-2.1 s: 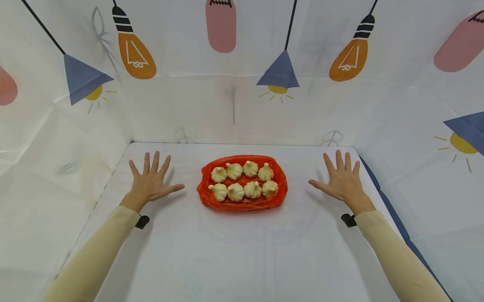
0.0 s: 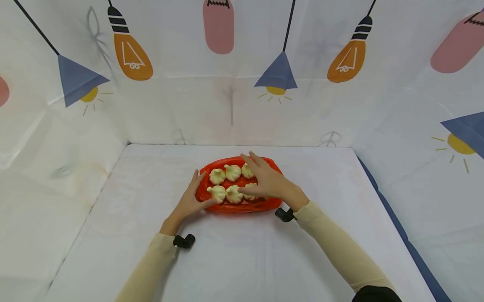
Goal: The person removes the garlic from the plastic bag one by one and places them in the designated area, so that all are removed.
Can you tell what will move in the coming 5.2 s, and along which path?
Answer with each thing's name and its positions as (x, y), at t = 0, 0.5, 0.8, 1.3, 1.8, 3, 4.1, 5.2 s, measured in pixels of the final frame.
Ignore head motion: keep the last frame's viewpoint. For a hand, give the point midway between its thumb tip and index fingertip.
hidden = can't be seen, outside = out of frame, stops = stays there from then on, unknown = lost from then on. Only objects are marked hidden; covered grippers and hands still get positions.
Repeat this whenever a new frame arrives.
white garlic bulb: (218, 194) (218, 194) (218, 194) (218, 194) (217, 194) (218, 191) (228, 169) (287, 153)
right hand: (240, 173) (219, 186) (216, 190) (212, 195) (214, 196) (217, 191) (230, 168) (293, 152)

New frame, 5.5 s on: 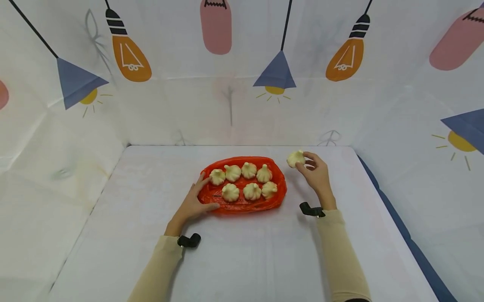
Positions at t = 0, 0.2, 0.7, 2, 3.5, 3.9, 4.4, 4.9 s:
right hand: (302, 160) (304, 163) (303, 163) (294, 163) (285, 151) (264, 152) (233, 171) (226, 189)

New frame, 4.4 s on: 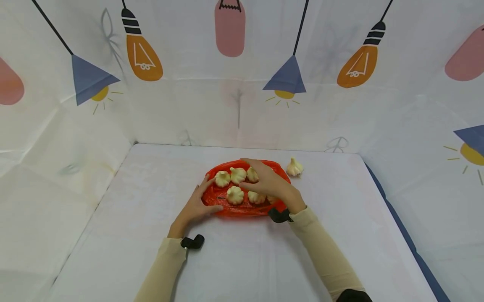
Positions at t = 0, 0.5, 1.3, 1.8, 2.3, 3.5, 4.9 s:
white garlic bulb: (235, 195) (235, 195) (234, 195) (234, 195) (235, 192) (252, 168) (311, 160)
right hand: (240, 174) (231, 191) (232, 197) (232, 198) (234, 193) (254, 168) (316, 160)

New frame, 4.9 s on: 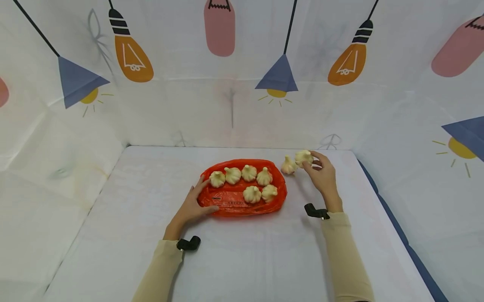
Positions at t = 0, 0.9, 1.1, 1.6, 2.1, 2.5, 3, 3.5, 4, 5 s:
white garlic bulb: (304, 159) (306, 167) stops
right hand: (309, 158) (311, 166) (311, 167) (310, 168) (310, 168) (309, 167) (310, 165) (295, 155) (259, 156) (227, 164)

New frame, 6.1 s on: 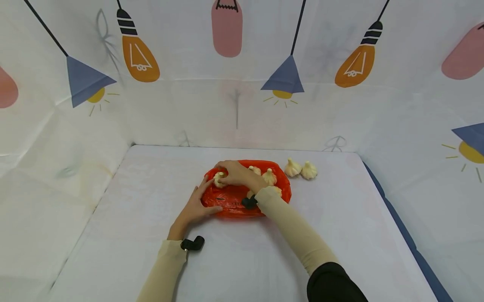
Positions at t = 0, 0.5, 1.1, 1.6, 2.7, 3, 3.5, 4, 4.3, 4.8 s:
white garlic bulb: (220, 180) (220, 179) (221, 179) (221, 176) (237, 156) (252, 155) (282, 157) (307, 160) (316, 165) (326, 170)
right hand: (215, 176) (217, 178) (219, 181) (219, 176) (236, 155) (254, 153) (285, 156) (314, 160) (323, 163) (332, 169)

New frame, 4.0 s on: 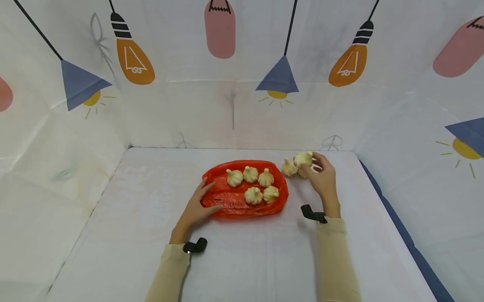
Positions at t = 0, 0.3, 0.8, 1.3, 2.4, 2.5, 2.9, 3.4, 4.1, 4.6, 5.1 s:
white garlic bulb: (302, 159) (312, 164) (322, 168) (325, 171) stops
right hand: (309, 159) (319, 162) (328, 168) (332, 170) (329, 172) (329, 172) (329, 172) (329, 173) (329, 172) (316, 166) (290, 166)

